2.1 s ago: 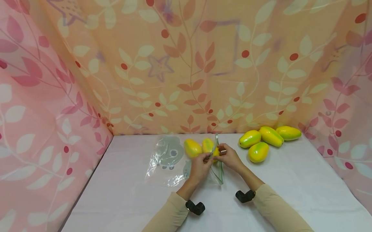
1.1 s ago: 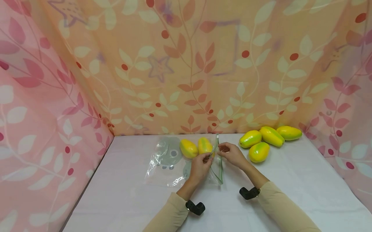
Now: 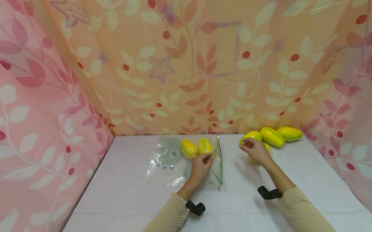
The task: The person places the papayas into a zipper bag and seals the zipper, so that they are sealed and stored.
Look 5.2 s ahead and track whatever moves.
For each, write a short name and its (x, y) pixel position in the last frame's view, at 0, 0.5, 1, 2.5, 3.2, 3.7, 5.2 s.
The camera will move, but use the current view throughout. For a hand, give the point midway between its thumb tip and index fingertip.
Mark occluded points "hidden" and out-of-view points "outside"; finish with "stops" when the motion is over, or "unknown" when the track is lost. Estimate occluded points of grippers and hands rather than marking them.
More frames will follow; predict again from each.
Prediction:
yellow-green papaya: (260, 153) (260, 153) (260, 153) (259, 154) (257, 152) (254, 150) (238, 157)
right hand: (241, 144) (251, 143) (257, 143) (263, 150) (259, 149) (256, 147) (237, 154)

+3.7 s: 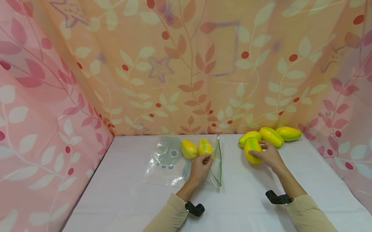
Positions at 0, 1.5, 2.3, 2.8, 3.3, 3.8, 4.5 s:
yellow-green papaya: (253, 150) (237, 157) (229, 157) (226, 156) (223, 157) (221, 156) (218, 156)
right hand: (255, 147) (236, 154) (227, 154) (224, 154) (221, 155) stops

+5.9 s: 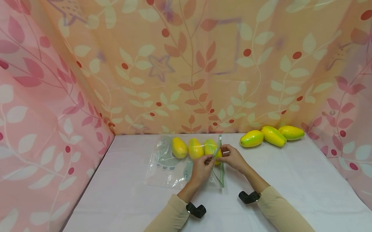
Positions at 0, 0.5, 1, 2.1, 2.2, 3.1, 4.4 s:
right hand: (218, 153) (217, 150) (226, 148) (245, 142) (246, 141) (251, 139) (249, 141)

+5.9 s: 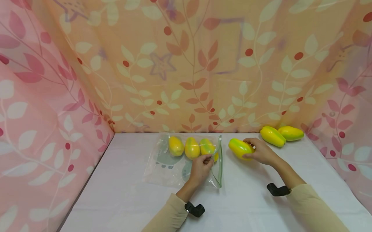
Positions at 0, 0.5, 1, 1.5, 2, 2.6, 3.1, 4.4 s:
yellow-green papaya: (176, 146) (176, 146) (176, 146) (174, 147) (170, 149) (169, 149) (167, 148) (162, 148)
yellow-green papaya: (192, 148) (192, 148) (192, 148) (190, 149) (185, 149) (185, 149) (183, 150) (178, 149)
yellow-green papaya: (209, 150) (209, 150) (209, 150) (206, 151) (202, 151) (201, 151) (199, 150) (194, 149)
yellow-green papaya: (241, 150) (237, 154) (233, 158) (228, 158) (223, 158) (221, 157) (216, 153) (211, 151)
right hand: (242, 149) (238, 154) (234, 157) (228, 157) (222, 156) (224, 158) (220, 155) (217, 155)

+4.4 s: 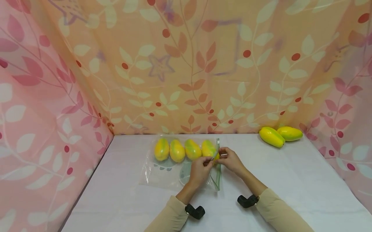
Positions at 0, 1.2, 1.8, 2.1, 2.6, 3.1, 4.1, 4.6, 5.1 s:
yellow-green papaya: (272, 137) (272, 137) (272, 137) (272, 137) (271, 135) (271, 136) (268, 144) stops
right hand: (216, 156) (228, 149) (247, 137) (256, 133) (266, 132) (268, 134) (264, 139) stops

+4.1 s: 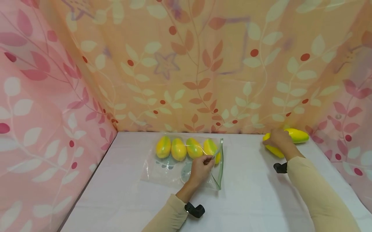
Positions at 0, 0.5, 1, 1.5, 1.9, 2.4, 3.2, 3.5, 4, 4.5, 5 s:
yellow-green papaya: (273, 146) (271, 146) (270, 146) (270, 149) (270, 149) (264, 152) (248, 162) (242, 166) (231, 173) (226, 174) (224, 175)
right hand: (268, 141) (269, 138) (267, 139) (264, 143) (268, 145) (261, 150) (246, 160) (239, 165) (228, 173) (223, 174) (222, 175)

